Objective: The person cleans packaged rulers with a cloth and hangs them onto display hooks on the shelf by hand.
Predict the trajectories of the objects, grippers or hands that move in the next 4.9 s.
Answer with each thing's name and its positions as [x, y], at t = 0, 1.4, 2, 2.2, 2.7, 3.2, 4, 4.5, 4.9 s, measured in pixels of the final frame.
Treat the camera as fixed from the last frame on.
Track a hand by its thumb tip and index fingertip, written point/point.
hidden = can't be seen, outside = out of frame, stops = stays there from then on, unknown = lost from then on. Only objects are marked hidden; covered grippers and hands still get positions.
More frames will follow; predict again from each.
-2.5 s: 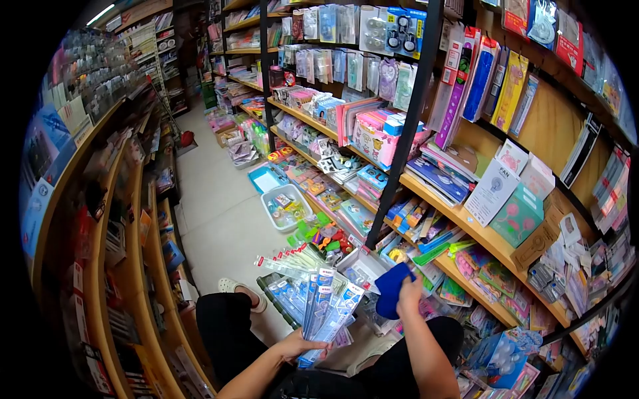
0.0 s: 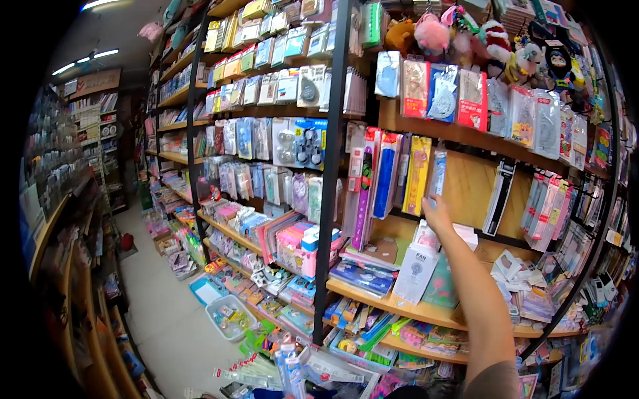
light blue packaged ruler: [294, 373] [436, 194] [437, 195] [433, 195] [436, 191] hidden hidden hidden hidden
light blue packaged ruler: [286, 371] [304, 360] [307, 359] [311, 361] [328, 354] [437, 196] [437, 193] stops
light blue packaged ruler: [280, 375] [295, 362] [296, 362] [300, 362] [308, 359] [311, 365] stops
left hand: [295, 393]/outside [308, 381]/[319, 389] [306, 378]/[319, 385] [298, 373]/[323, 381] [310, 374]/[333, 380] stops
right hand: [424, 200]/[432, 195] [438, 171]/[441, 166] [438, 168]/[444, 168] [432, 175]/[446, 174] [326, 355]/[327, 350] [441, 184]/[441, 184] [441, 177]/[440, 181] [441, 177]/[447, 168] [444, 175]/[447, 166]

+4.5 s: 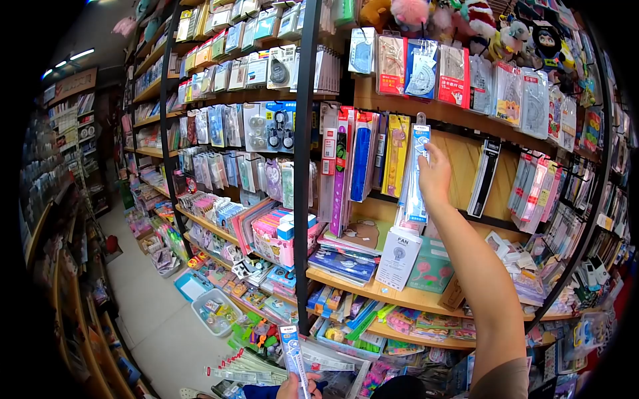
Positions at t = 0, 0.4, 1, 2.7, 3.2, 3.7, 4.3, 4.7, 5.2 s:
blue cloth: [260, 393] [260, 393] [260, 393] [260, 393] [260, 393] [260, 393] outside [297, 398] outside
light blue packaged ruler: [295, 362] [295, 363] [293, 363] hidden [416, 172] stops
right hand: [421, 156]/[428, 146] [424, 153]/[428, 144] [407, 166]/[420, 151] unknown

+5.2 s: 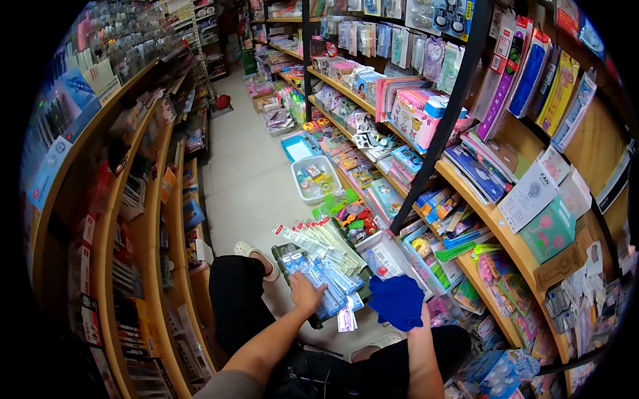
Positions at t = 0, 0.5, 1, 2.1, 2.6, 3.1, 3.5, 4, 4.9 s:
blue cloth: [396, 300] [395, 297] [385, 295] [411, 283] [387, 299] [391, 292] [387, 296] [377, 315] [391, 299]
light blue packaged ruler: [302, 275] [303, 274] [380, 296] [392, 301] [393, 294] [395, 284] [384, 275] [360, 258] [300, 265]
left hand: [322, 287]/[302, 276] [309, 280]/[304, 274] [371, 315]/[381, 304] [377, 320]/[379, 319] [386, 305]/[384, 312] [384, 300]/[382, 308] [393, 262]/[396, 270] [357, 230]/[369, 240] [311, 274]/[304, 274]
right hand: [396, 289]/[391, 283] [391, 299]/[392, 289] [389, 294]/[393, 284] [427, 272]/[423, 270] [395, 289]/[398, 283] [390, 290]/[390, 287] [378, 293]/[379, 288] [368, 309]/[370, 298] [402, 286]/[399, 281]

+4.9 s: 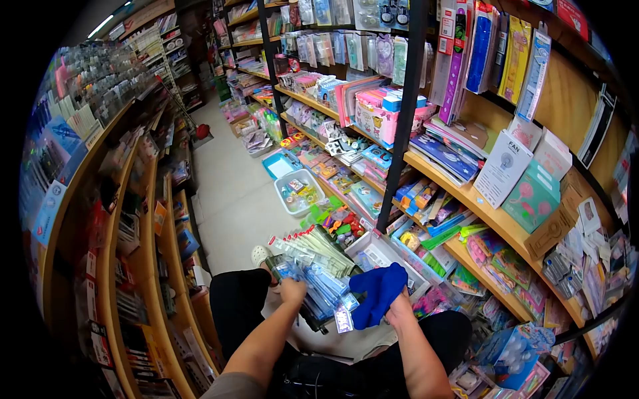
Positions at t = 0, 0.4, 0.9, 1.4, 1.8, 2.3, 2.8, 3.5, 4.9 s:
blue cloth: [377, 292] [369, 287] [398, 279] [409, 274] [390, 290] [398, 284] [370, 297] [351, 313] [351, 306]
light blue packaged ruler: [290, 274] [299, 275] [358, 302] [353, 297] [357, 290] [360, 290] [329, 269] [281, 253] [295, 286]
light blue packaged ruler: [315, 284] [319, 280] [361, 313] [363, 308] [358, 314] [392, 281] [372, 270] [298, 279] [301, 295]
left hand: [301, 282]/[296, 283] [315, 277]/[311, 276] [362, 313]/[356, 310] [362, 308]/[357, 306] [367, 299]/[364, 297] [366, 305]/[361, 305] [345, 264]/[348, 272] [292, 245]/[296, 248] [304, 278]/[303, 279]
right hand: [385, 278]/[382, 274] [370, 284]/[372, 275] [396, 269]/[400, 265] [418, 260]/[402, 260] [382, 282]/[385, 278] [393, 276]/[394, 272] [362, 295]/[362, 288] [351, 302]/[351, 293] [349, 293]/[350, 290]

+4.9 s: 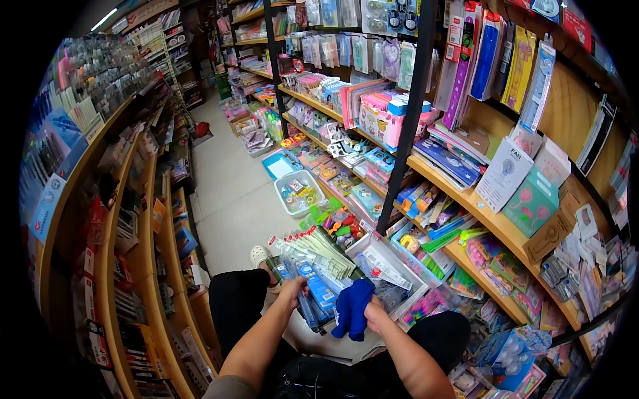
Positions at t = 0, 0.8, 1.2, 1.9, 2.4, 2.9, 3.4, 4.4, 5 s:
blue cloth: [353, 307] [361, 304] [384, 294] [382, 290] [418, 277] [386, 290] [404, 286] [378, 296] [360, 308]
light blue packaged ruler: [297, 287] [335, 286] [354, 292] [347, 293] [341, 292] [346, 287] [348, 294] [345, 291] [346, 252]
light blue packaged ruler: [303, 296] [338, 290] [357, 293] [351, 295] [345, 293] [350, 288] [352, 296] [349, 292] [349, 254]
bright blue packaged ruler: [319, 289] [352, 301] [356, 319] [356, 327] [356, 315] [359, 309] [370, 304] [383, 275] [361, 273]
left hand: [305, 279]/[305, 280] [348, 297]/[346, 291] [361, 304]/[359, 298] [362, 309]/[360, 304] [357, 305]/[355, 299] [362, 302]/[359, 297] [359, 310]/[357, 305] [360, 302]/[357, 301] [361, 263]/[357, 263]
right hand: [352, 294]/[352, 291] [348, 299]/[353, 291] [369, 290]/[379, 278] [378, 288]/[378, 278] [428, 264]/[428, 262] [388, 279]/[388, 273] [414, 265]/[413, 264] [374, 285]/[373, 283] [358, 296]/[359, 288]

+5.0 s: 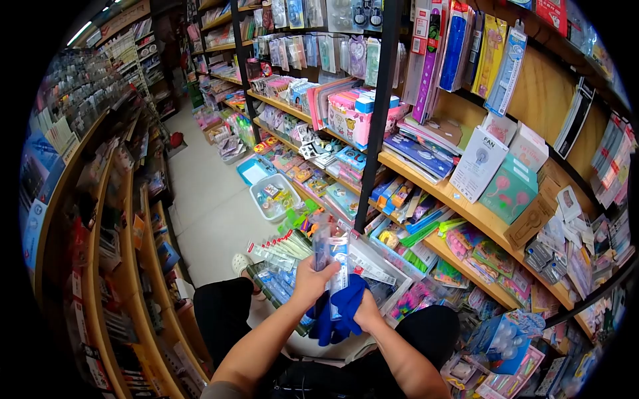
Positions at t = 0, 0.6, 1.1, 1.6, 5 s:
blue cloth: [341, 309] [339, 302] [335, 304] [309, 303] [321, 295]
light blue packaged ruler: [321, 254] [289, 250] [269, 253] [244, 277] hidden
light blue packaged ruler: [324, 256] [293, 251] [273, 254] [235, 265] hidden
bright blue packaged ruler: [338, 274] [316, 257] [299, 261] [268, 298] [541, 59]
left hand: [337, 265]/[333, 264] [309, 247]/[305, 250] [291, 254]/[288, 254] [247, 265]/[251, 253] [301, 284]/[304, 286]
right hand: [338, 298]/[339, 289] [334, 299]/[338, 282] [330, 297]/[331, 285] [315, 305]/[315, 298] [533, 90]/[532, 92]

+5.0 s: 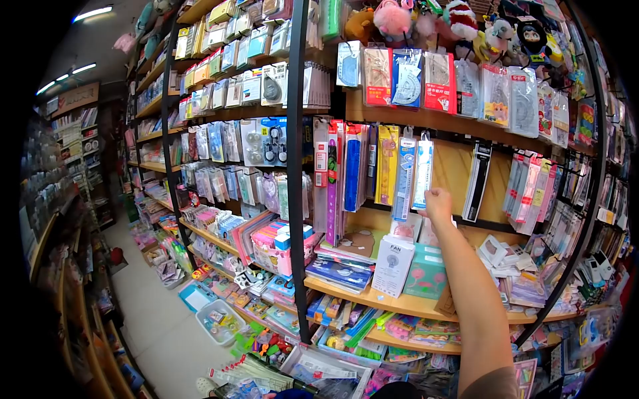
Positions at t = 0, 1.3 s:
left hand: [267, 398]/outside [255, 350]/[297, 350]
right hand: [425, 191]/[425, 192] [318, 390]/[318, 385]

